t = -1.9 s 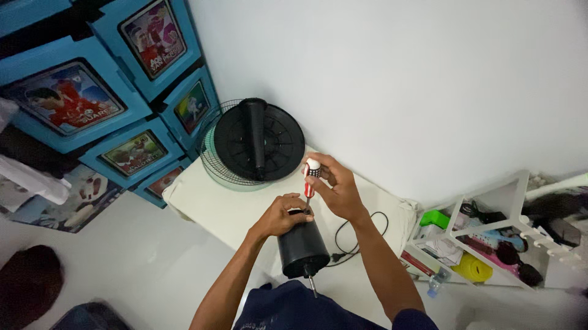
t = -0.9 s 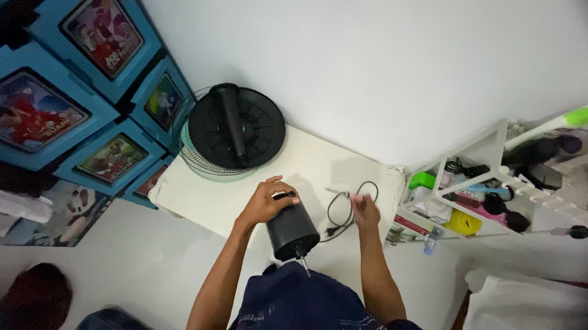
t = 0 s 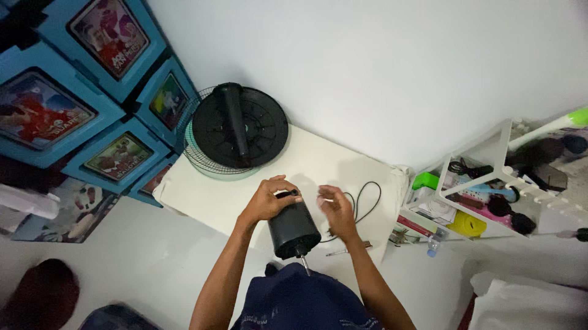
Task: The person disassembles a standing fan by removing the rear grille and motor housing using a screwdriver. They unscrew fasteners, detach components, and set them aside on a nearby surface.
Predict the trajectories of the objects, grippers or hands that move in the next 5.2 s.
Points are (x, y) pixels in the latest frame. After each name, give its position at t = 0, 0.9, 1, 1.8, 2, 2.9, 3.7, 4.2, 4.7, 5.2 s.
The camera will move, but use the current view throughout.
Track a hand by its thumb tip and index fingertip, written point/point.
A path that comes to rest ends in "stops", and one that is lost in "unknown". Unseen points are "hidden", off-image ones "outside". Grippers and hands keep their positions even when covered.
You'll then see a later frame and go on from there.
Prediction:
black fan motor housing: (294, 227) (295, 224) (294, 224) (306, 216) (312, 213) (318, 201) (315, 201) (312, 200) (305, 200) (303, 192)
small black knob: (284, 193) (286, 194) (284, 193) (284, 195) (282, 197) (272, 219) (273, 234) (276, 228) (272, 229) (267, 229)
left hand: (300, 198)/(298, 196) (302, 198)/(301, 193) (301, 196)/(302, 191) (282, 192)/(290, 178) (282, 201)/(284, 180) (276, 225)/(271, 207) (277, 231)/(270, 224) (281, 226)/(271, 225) (302, 238)/(275, 195) (317, 225)/(275, 186)
right hand: (320, 200)/(320, 188) (285, 245)/(307, 196) (286, 245)/(308, 195) (299, 236)/(322, 186) (308, 229)/(331, 183) (318, 214)/(331, 177) (317, 215)/(322, 181) (315, 216)/(319, 181) (306, 215)/(310, 183) (322, 190)/(316, 174)

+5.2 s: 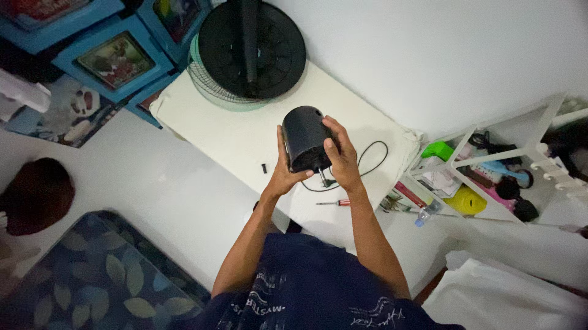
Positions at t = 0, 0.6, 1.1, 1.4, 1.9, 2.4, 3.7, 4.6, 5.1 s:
black fan motor housing: (306, 138) (301, 136) (297, 142) (289, 145) (284, 150) (291, 150) (297, 156) stops
red and white screwdriver: (341, 203) (341, 203) (339, 202) (337, 206) (359, 219) (359, 180) (343, 184) (327, 182) (325, 180)
left hand: (314, 175)/(278, 127) (306, 167)/(272, 123) (300, 171)/(266, 130) (287, 168)/(267, 139) (281, 169)/(279, 158) (291, 168)/(285, 151) (299, 175)/(270, 152) (301, 176)/(271, 155) (302, 177)/(273, 158)
right hand: (326, 139)/(324, 122) (350, 136)/(336, 127) (344, 200)/(341, 189) (340, 203)/(339, 197) (354, 218)/(367, 219) (363, 190)/(358, 181) (343, 196)/(351, 184) (325, 200)/(329, 183) (312, 195)/(330, 182)

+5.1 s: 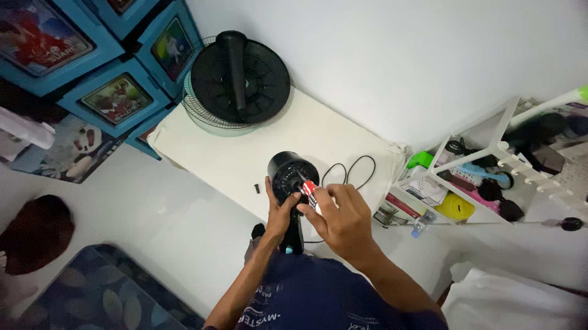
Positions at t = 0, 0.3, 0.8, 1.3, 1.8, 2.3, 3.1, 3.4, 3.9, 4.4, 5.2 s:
black fan motor housing: (292, 179) (289, 177) (291, 166) (292, 166) (296, 169) (298, 171) (285, 177) (289, 177) stops
red and white screwdriver: (309, 188) (309, 184) (313, 173) (311, 173) (323, 176) (321, 179) (310, 177) (312, 169) (320, 176) (319, 176) (327, 173)
left hand: (296, 195)/(267, 180) (294, 192)/(265, 178) (297, 180)/(266, 164) (297, 182)/(269, 165) (301, 189)/(270, 167) (305, 190)/(270, 167) (291, 195)/(258, 177) (297, 197)/(263, 177) (301, 192)/(265, 172) stops
right hand: (302, 208)/(318, 193) (305, 199)/(318, 188) (313, 189)/(322, 175) (307, 188)/(315, 175) (317, 185)/(334, 176) (309, 200)/(324, 184) (307, 203)/(309, 193) (307, 194)/(306, 176) (333, 182)/(324, 190) (331, 174)/(323, 187) (340, 180)/(317, 177)

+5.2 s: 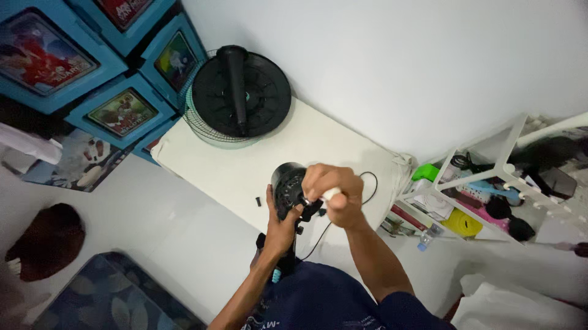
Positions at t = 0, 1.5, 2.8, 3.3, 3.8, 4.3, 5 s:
black fan motor housing: (293, 190) (293, 185) (297, 185) (295, 184) (297, 187) (283, 184) (277, 174)
red and white screwdriver: (324, 193) (312, 177) (314, 175) (313, 176) (308, 177) (291, 174) (277, 163)
left hand: (300, 206)/(268, 185) (295, 196)/(268, 179) (297, 200)/(271, 180) (296, 199)/(270, 180) (297, 200)/(273, 180) (284, 195)/(269, 174) (278, 185)/(264, 164)
right hand: (337, 203)/(314, 197) (315, 186)/(318, 177) (321, 187)/(318, 174) (319, 186)/(322, 174) (318, 186)/(312, 173) (301, 186)/(294, 175) (275, 181)/(277, 164)

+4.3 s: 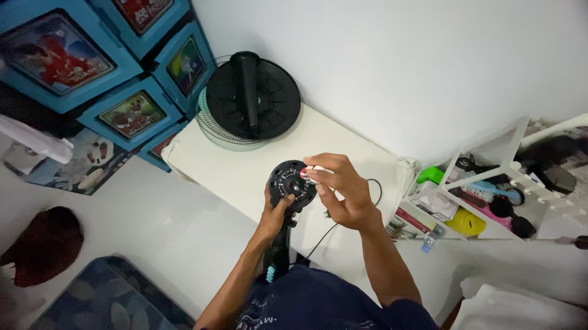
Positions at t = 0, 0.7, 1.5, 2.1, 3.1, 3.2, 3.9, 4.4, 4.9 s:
black fan motor housing: (290, 186) (285, 176) (287, 173) stops
red and white screwdriver: (307, 173) (295, 162) (296, 157) stops
left hand: (292, 197)/(276, 177) (286, 186)/(271, 167) (290, 178)/(275, 162) (283, 177)/(271, 164) stops
right hand: (316, 185)/(311, 174) (292, 179)/(296, 163) (299, 168)/(294, 151) (304, 168)/(293, 157) (297, 166)/(289, 155) (289, 175)/(288, 158) (288, 179)/(289, 163) (297, 168)/(292, 151) (296, 167)/(289, 156)

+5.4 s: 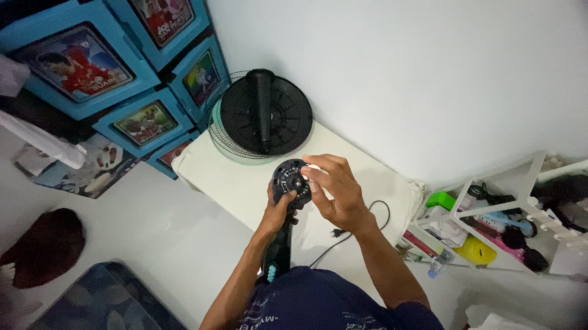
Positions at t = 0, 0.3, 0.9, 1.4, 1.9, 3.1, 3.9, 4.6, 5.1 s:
right hand: (309, 182)/(304, 170) (302, 189)/(304, 177) (300, 191)/(300, 179) (299, 194)/(301, 178) (304, 192)/(304, 178) (295, 194)/(298, 179) (302, 188)/(303, 176) (310, 187)/(300, 176) (307, 185)/(300, 175)

